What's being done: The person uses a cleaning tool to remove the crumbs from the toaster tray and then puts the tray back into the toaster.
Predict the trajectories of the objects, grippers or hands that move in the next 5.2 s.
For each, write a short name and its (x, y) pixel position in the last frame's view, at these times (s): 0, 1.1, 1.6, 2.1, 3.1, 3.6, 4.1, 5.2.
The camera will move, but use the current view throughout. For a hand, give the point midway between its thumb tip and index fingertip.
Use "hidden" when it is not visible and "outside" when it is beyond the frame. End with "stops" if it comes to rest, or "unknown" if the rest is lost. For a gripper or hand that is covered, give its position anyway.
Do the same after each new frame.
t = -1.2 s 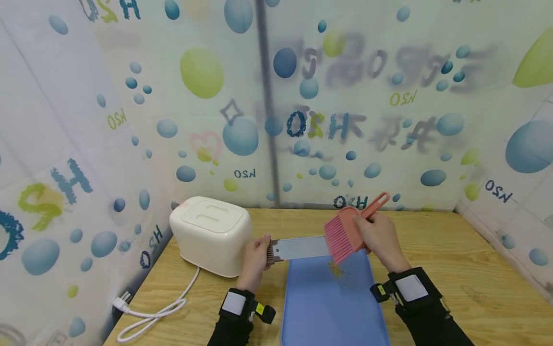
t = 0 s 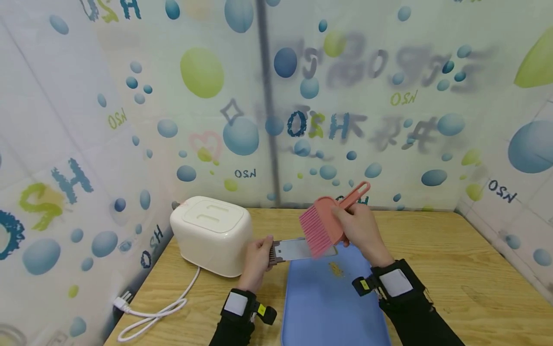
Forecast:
pink hand brush: (325, 222) (301, 236) (305, 236) (309, 237) (312, 238) (316, 237) (320, 237) (327, 236)
metal toaster crumb tray: (298, 249) (281, 253) (282, 251) (284, 251) (286, 251) (290, 251) (293, 250) (298, 250)
right hand: (339, 212) (311, 225) (316, 226) (320, 227) (326, 228) (328, 227) (333, 227) (341, 226)

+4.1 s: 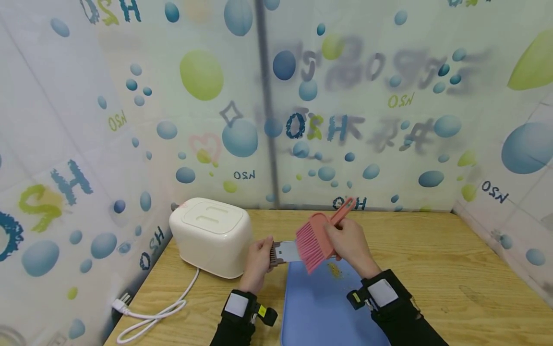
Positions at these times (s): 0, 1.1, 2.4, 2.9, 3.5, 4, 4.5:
pink hand brush: (319, 237) (326, 237) (334, 236) (338, 236) (342, 235) (346, 235) (348, 234)
right hand: (331, 227) (340, 226) (347, 224) (351, 224) (356, 223) (360, 223) (362, 223)

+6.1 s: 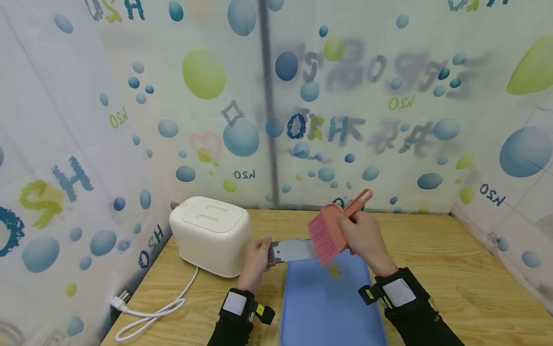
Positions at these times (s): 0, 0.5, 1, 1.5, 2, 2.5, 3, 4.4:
pink hand brush: (332, 229) (301, 232) (289, 235) (297, 237) (304, 237) (312, 236) (320, 236) (338, 233)
metal toaster crumb tray: (299, 250) (289, 251) (278, 254) (281, 252) (287, 252) (293, 252) (297, 251) (299, 250)
right hand: (344, 218) (308, 222) (295, 225) (303, 225) (314, 225) (323, 225) (333, 226) (352, 223)

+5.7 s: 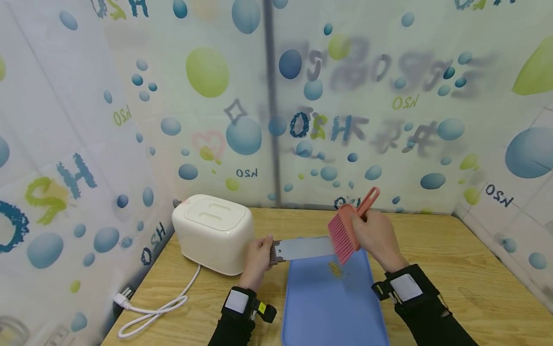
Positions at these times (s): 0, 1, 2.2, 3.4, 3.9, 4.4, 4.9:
pink hand brush: (347, 229) (309, 229) (303, 235) (323, 234) (333, 233) (338, 233) (343, 232)
metal toaster crumb tray: (302, 249) (295, 250) (285, 252) (298, 249) stops
right hand: (361, 219) (321, 218) (313, 224) (337, 224) (346, 223) (353, 223) (357, 222)

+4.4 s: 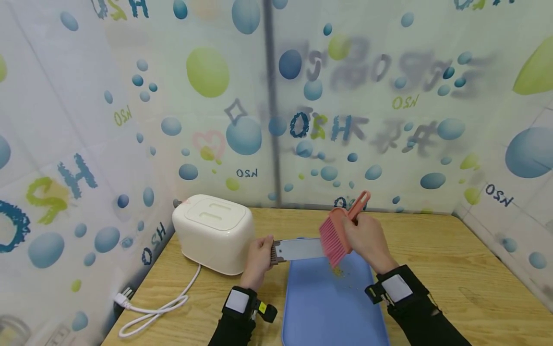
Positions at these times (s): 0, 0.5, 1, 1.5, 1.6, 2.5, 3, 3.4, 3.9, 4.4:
pink hand brush: (338, 233) (343, 231) (344, 231) (347, 231) (348, 230) (308, 230) (294, 237) (297, 237) (300, 237) (305, 238)
metal toaster crumb tray: (302, 249) (301, 249) (301, 249) (301, 249) (301, 249) (292, 251) (280, 253) stops
right hand: (353, 223) (357, 221) (358, 221) (362, 220) (362, 219) (319, 219) (302, 224) (305, 224) (311, 226) (317, 226)

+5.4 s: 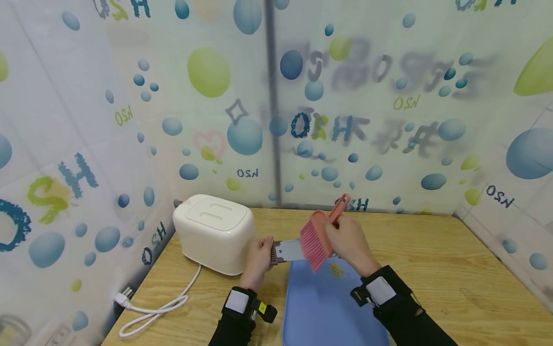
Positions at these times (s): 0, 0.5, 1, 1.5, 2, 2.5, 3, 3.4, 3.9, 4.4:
pink hand brush: (319, 236) (327, 236) (336, 236) (344, 234) (347, 235) (349, 239) (351, 241) (353, 243) (355, 241) (343, 232)
right hand: (333, 226) (342, 225) (351, 225) (358, 224) (361, 226) (363, 229) (365, 231) (367, 233) (369, 230) (352, 221)

